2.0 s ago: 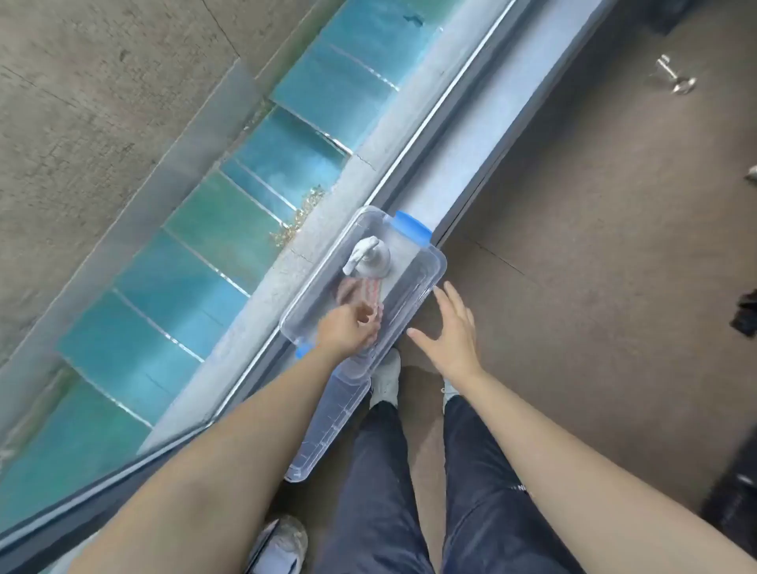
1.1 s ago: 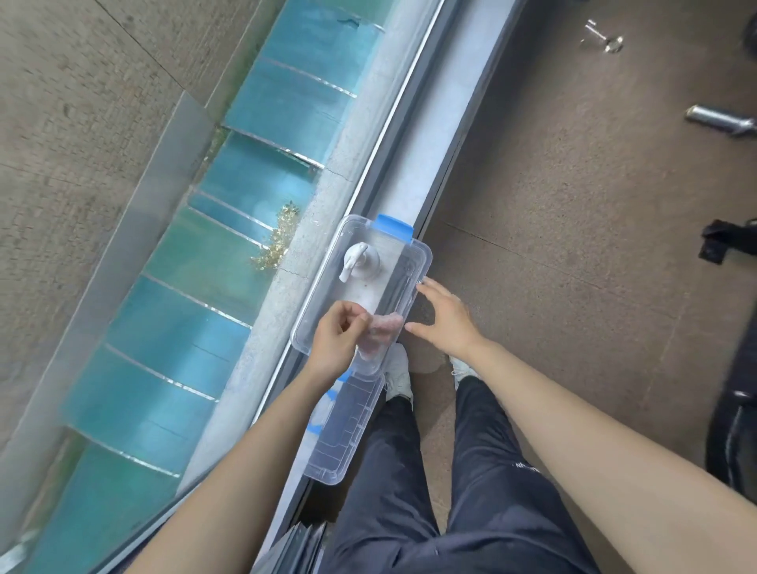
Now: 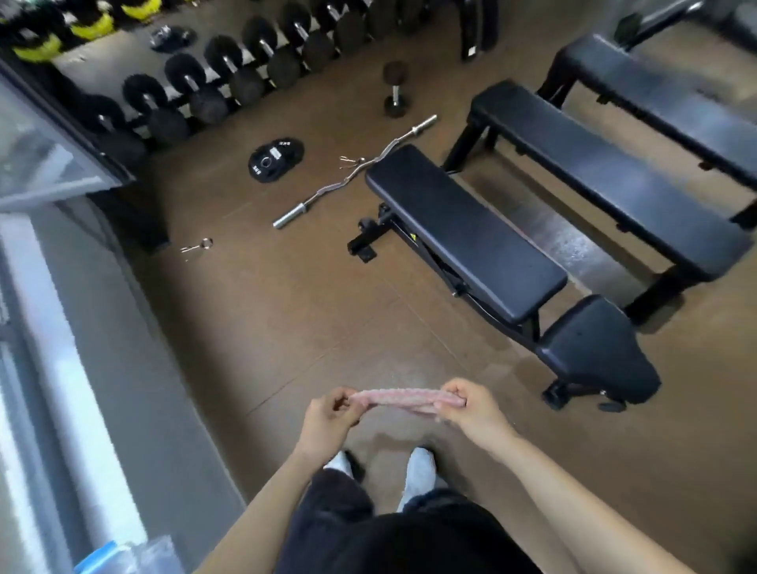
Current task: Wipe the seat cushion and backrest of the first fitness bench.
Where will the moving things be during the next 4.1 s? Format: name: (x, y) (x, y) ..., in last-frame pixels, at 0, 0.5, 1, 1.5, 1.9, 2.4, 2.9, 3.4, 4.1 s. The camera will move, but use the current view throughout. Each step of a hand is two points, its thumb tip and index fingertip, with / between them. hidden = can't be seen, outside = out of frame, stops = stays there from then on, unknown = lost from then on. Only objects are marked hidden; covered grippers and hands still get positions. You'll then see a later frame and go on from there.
pink and white striped rag: (406, 399) (532, 345) (609, 350) (601, 354) (589, 353) (597, 343) (616, 344) (627, 372) (628, 350)
left hand: (363, 403)/(362, 411) (501, 326)/(503, 325) (575, 339)/(576, 337) (579, 335)/(576, 338) (553, 343)/(551, 335) (550, 337)/(550, 334) (554, 342)/(549, 334) (561, 350)/(549, 335) (561, 350)/(550, 337)
right hand: (439, 409)/(444, 410) (557, 369)/(561, 374) (635, 380)/(649, 382) (628, 365)/(630, 359) (571, 346)/(580, 336) (575, 330)/(579, 313) (593, 335)/(603, 317) (613, 362)/(630, 355) (630, 334)/(633, 330)

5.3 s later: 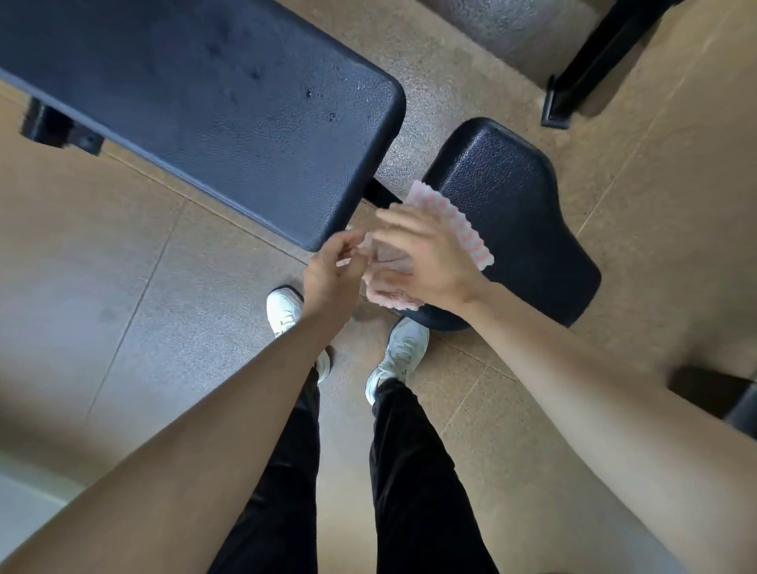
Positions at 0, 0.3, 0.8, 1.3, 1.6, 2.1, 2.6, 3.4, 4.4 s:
pink and white striped rag: (423, 243) (437, 243) (396, 288) (416, 314) (412, 310) (453, 330) (565, 340) (568, 179) (258, 159)
left hand: (363, 251)/(364, 234) (439, 241)/(431, 192) (381, 277)/(383, 273) (405, 315)/(426, 335) (370, 288)/(400, 317) (434, 326)/(433, 302) (439, 361)/(435, 310) (434, 360)/(433, 309) (233, 204)/(223, 208)
right hand: (375, 275)/(374, 236) (482, 277)/(500, 245) (498, 312)/(530, 278) (446, 350)/(442, 356) (420, 316)/(390, 325) (489, 343)/(462, 333) (581, 344)/(569, 326) (592, 144)/(576, 153) (299, 90)/(300, 93)

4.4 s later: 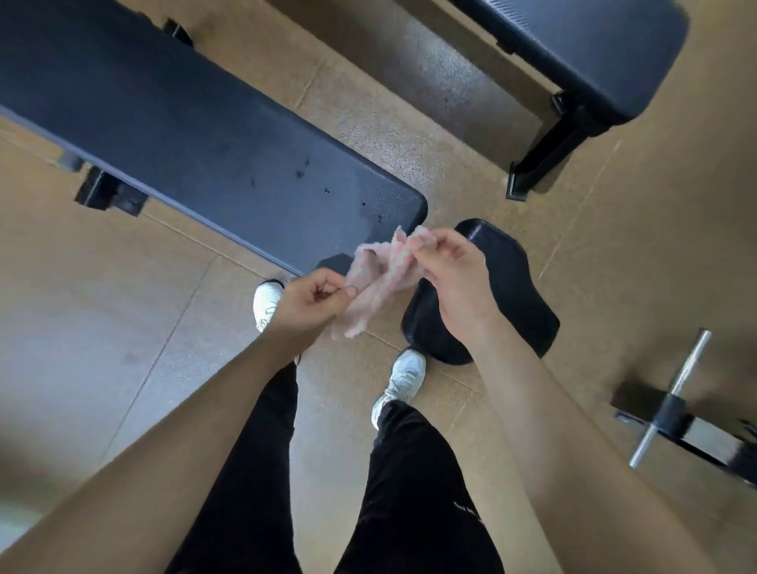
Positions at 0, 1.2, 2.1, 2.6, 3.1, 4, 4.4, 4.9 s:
pink and white striped rag: (378, 275) (377, 211) (334, 230) (318, 199) (287, 156) (223, 103) (176, 129) (155, 78)
left hand: (351, 295)/(350, 299) (289, 261)/(284, 231) (271, 256)/(269, 231) (241, 251)/(247, 224) (187, 211)/(165, 179) (129, 191)/(128, 166) (93, 155)/(49, 117) (66, 151)/(52, 121)
right hand: (410, 245)/(413, 248) (363, 227)/(378, 190) (306, 242)/(311, 201) (279, 220)/(285, 177) (263, 165)/(259, 125) (199, 96)/(200, 60) (138, 158)/(141, 113) (128, 94)/(126, 59)

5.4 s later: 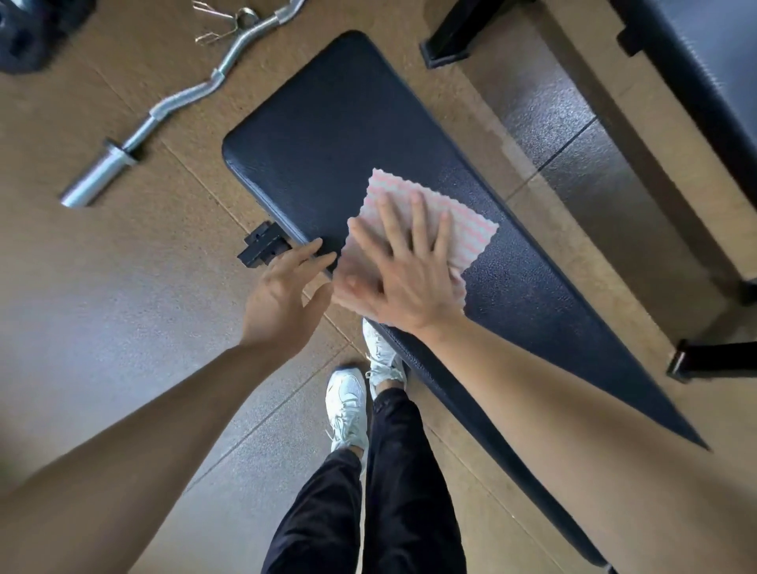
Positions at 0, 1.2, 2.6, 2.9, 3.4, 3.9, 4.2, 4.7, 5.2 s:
pink and white striped rag: (410, 245) (333, 179) (279, 136) (300, 109) (348, 80) (414, 117) (460, 173) (535, 264) (600, 332)
left hand: (327, 285)/(330, 254) (252, 192)/(233, 149) (286, 155)/(263, 102) (298, 96)/(294, 73) (357, 62)/(371, 36) (456, 118)/(451, 130) (502, 186)/(503, 185) (571, 271)/(539, 274) (615, 337)/(602, 342)
right hand: (352, 278)/(360, 222) (287, 212)/(280, 159) (372, 171)/(403, 123) (379, 175)/(420, 126) (416, 237)/(462, 204) (444, 273)/(473, 244) (507, 342)/(531, 325) (559, 448)/(608, 446) (536, 479)/(578, 461)

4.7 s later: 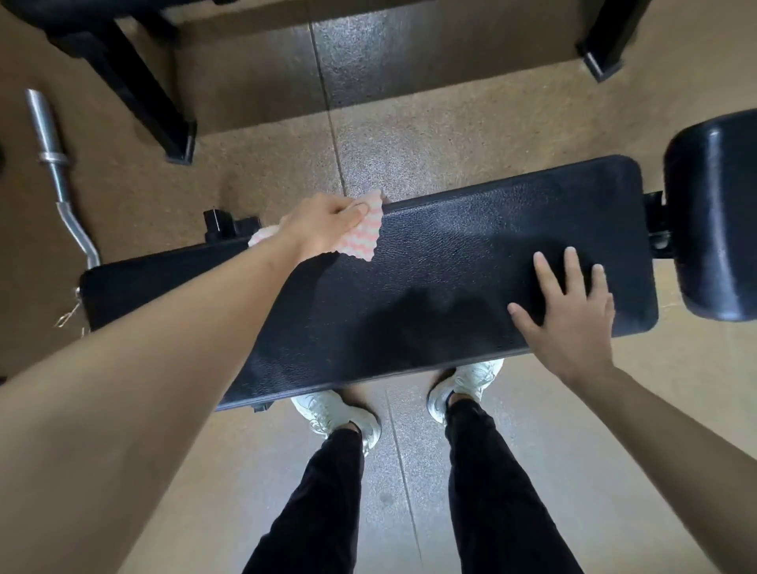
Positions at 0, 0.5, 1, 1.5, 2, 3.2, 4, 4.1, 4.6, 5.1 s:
pink and white striped rag: (343, 230) (439, 203) (538, 180) (619, 178) (642, 221) (626, 327) (454, 359) (437, 362) (360, 375) (269, 396)
left hand: (364, 205)/(359, 226) (450, 194)/(451, 204) (559, 174)/(545, 182) (633, 177)/(650, 171) (661, 229)/(658, 229) (580, 283)/(590, 240) (331, 420)/(340, 376) (325, 420)/(334, 374) (251, 450)/(249, 398) (196, 458)/(187, 412)
right hand: (515, 305)/(545, 258) (529, 340)/(541, 293) (544, 352)/(576, 299) (555, 352)/(577, 297) (666, 312)/(670, 294) (641, 333)/(660, 314) (464, 361)/(466, 358) (444, 365)/(449, 364) (355, 380)/(350, 385) (260, 397)/(262, 395)

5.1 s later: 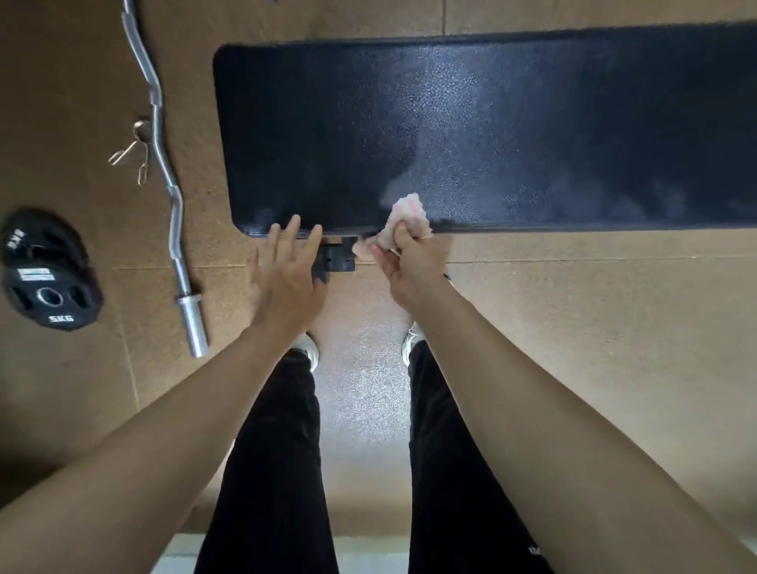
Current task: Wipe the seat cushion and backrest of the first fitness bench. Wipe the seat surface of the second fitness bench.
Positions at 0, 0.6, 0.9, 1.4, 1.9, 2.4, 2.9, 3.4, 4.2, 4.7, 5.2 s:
pink and white striped rag: (400, 225) (282, 229) (221, 217) (74, 257) outside hidden hidden hidden outside outside outside
left hand: (315, 276)/(312, 228) (229, 281)/(223, 241) (191, 310)/(182, 273) (10, 276)/(12, 275) outside unknown
right hand: (393, 223)/(391, 224) (274, 223)/(283, 233) (231, 205)/(220, 218) (76, 262)/(96, 267) outside outside unknown

